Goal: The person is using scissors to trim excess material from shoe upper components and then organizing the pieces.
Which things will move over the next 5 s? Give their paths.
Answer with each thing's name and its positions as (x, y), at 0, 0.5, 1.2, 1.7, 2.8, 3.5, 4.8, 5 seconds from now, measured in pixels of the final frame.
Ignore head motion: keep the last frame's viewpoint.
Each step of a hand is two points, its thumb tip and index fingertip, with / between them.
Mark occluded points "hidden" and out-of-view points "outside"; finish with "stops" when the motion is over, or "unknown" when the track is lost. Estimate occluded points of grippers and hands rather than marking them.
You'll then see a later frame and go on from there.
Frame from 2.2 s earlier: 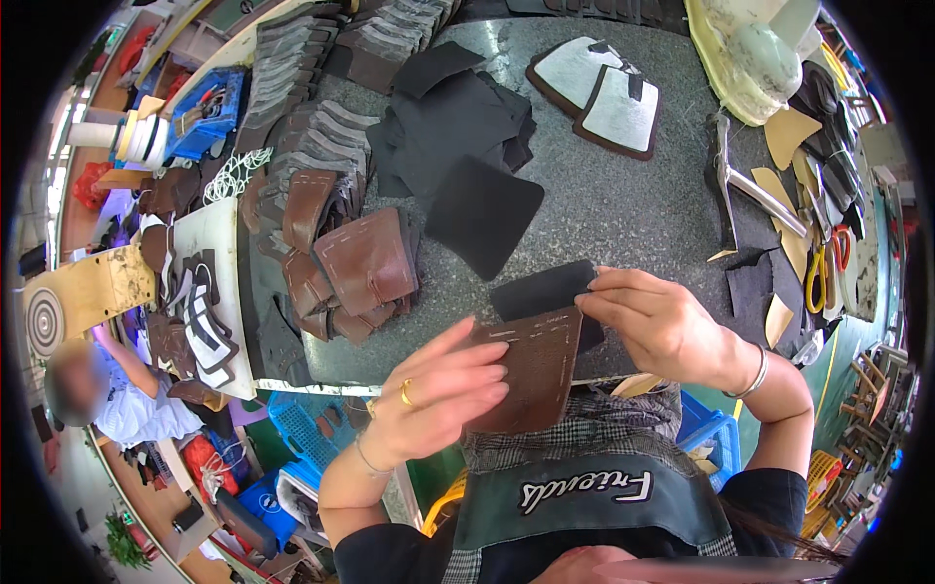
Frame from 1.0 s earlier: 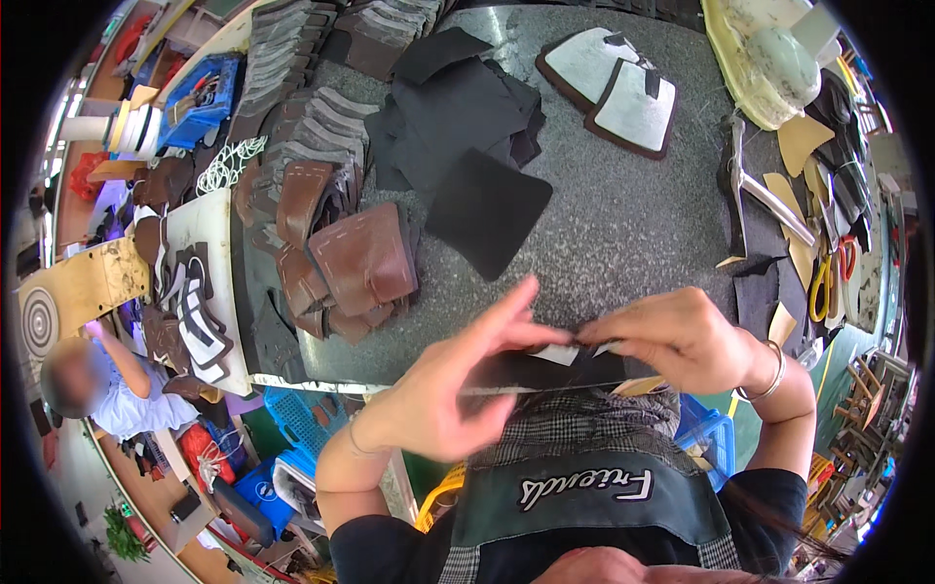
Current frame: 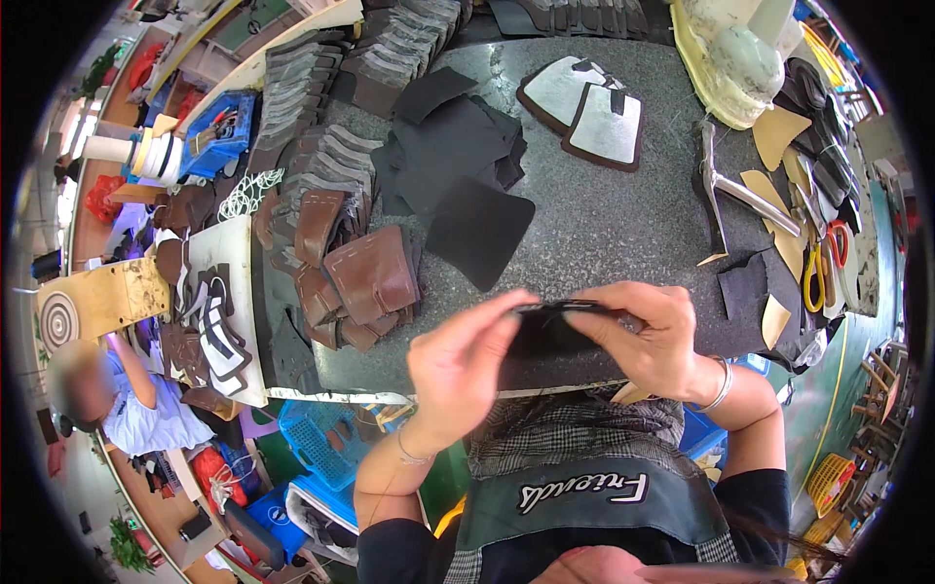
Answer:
brown stitched leather piece: (555, 307) (534, 327) (414, 277) stops
brown stitched leather piece: (603, 126) (603, 126) (615, 129) (498, 136) (545, 329) (549, 320) (531, 349) (393, 286)
black lining piece: (479, 232) (479, 232) (486, 228) (509, 270) (497, 305) (556, 342) hidden hidden
left hand: (523, 333)/(515, 292) (514, 340)/(513, 301) (460, 256)/(420, 206) (463, 304)/(466, 294) (516, 362)/(528, 340) (544, 361)/(529, 312) (518, 378)/(509, 334) (401, 323)/(351, 252)
right hand: (578, 326)/(578, 311) (563, 350)/(556, 321) (623, 129)/(635, 106) (496, 129)/(500, 123) (586, 364)/(563, 335) (566, 367)/(557, 302) (561, 364)/(552, 348) (539, 290)/(532, 260)

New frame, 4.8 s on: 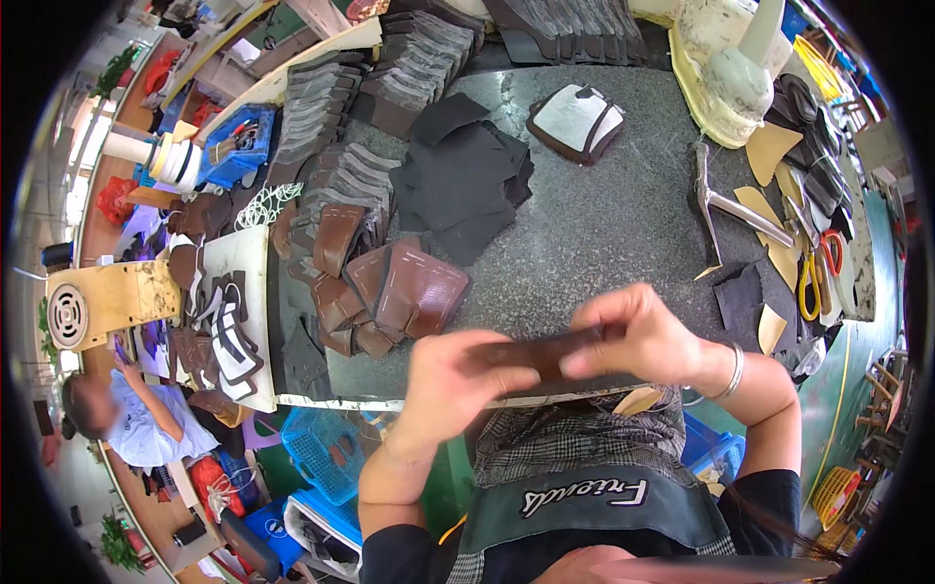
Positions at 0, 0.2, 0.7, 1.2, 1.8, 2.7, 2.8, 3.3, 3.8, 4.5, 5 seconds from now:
brown stitched leather piece: (538, 358) (408, 295) (378, 285) stops
brown stitched leather piece: (573, 118) (573, 118) (573, 118) (572, 117) (550, 339) (527, 319) (527, 321) (551, 331) (557, 320) (536, 292) (558, 336)
black lining piece: (449, 118) (449, 118) (486, 63) (554, 333) (527, 309) (555, 281) (554, 280) (554, 350) (562, 358) (581, 260) (518, 340)
left hand: (526, 384)/(517, 342) (417, 328)/(371, 260) (489, 245)/(475, 194) (516, 356)/(549, 343) (517, 383)/(539, 359) (512, 380)/(529, 353) (507, 380)/(531, 347) (557, 370)/(540, 322) (547, 339)/(533, 325) (542, 337)/(540, 301) (551, 369)/(543, 351)
right hand: (567, 368)/(558, 354) (547, 298)/(540, 270) (519, 64)/(517, 55) (596, 126)/(612, 97) (604, 381)/(585, 366) (592, 351)/(566, 329) (592, 347)/(568, 331) (566, 372)/(548, 314) (568, 327)/(573, 305) (590, 302)/(586, 277) (559, 329)/(546, 311)

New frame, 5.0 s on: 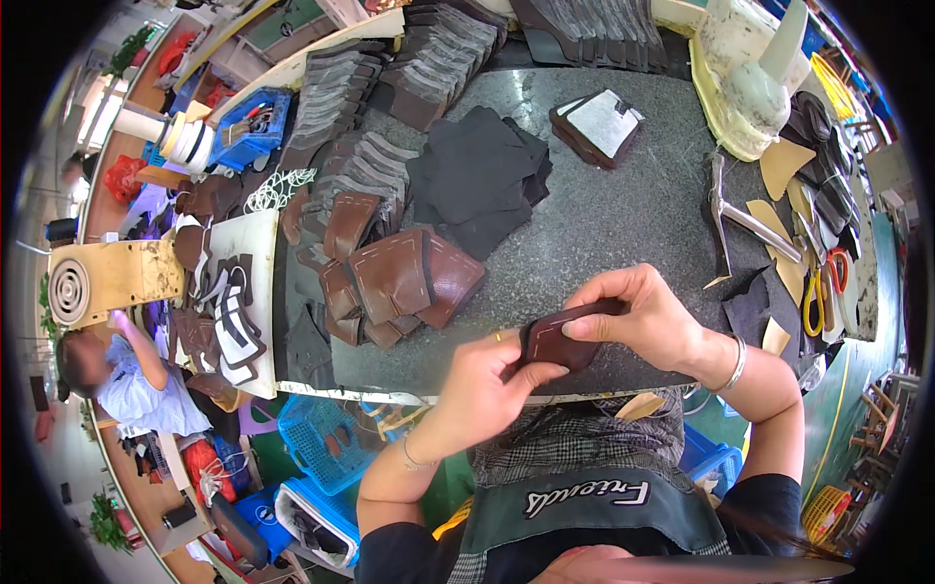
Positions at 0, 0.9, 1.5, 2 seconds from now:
brown stitched leather piece: (570, 336) (385, 256) stops
brown stitched leather piece: (600, 124) (600, 124) (601, 118) (618, 250)
black lining piece: (479, 168) (470, 168) (588, 310) (564, 324)
left hand: (557, 369)/(551, 350) (413, 278)/(396, 239) (590, 356)/(599, 287) (548, 358)/(539, 298)
right hand: (569, 329)/(556, 311) (518, 196)/(515, 182) (599, 130)/(615, 102) (627, 269)/(621, 225)

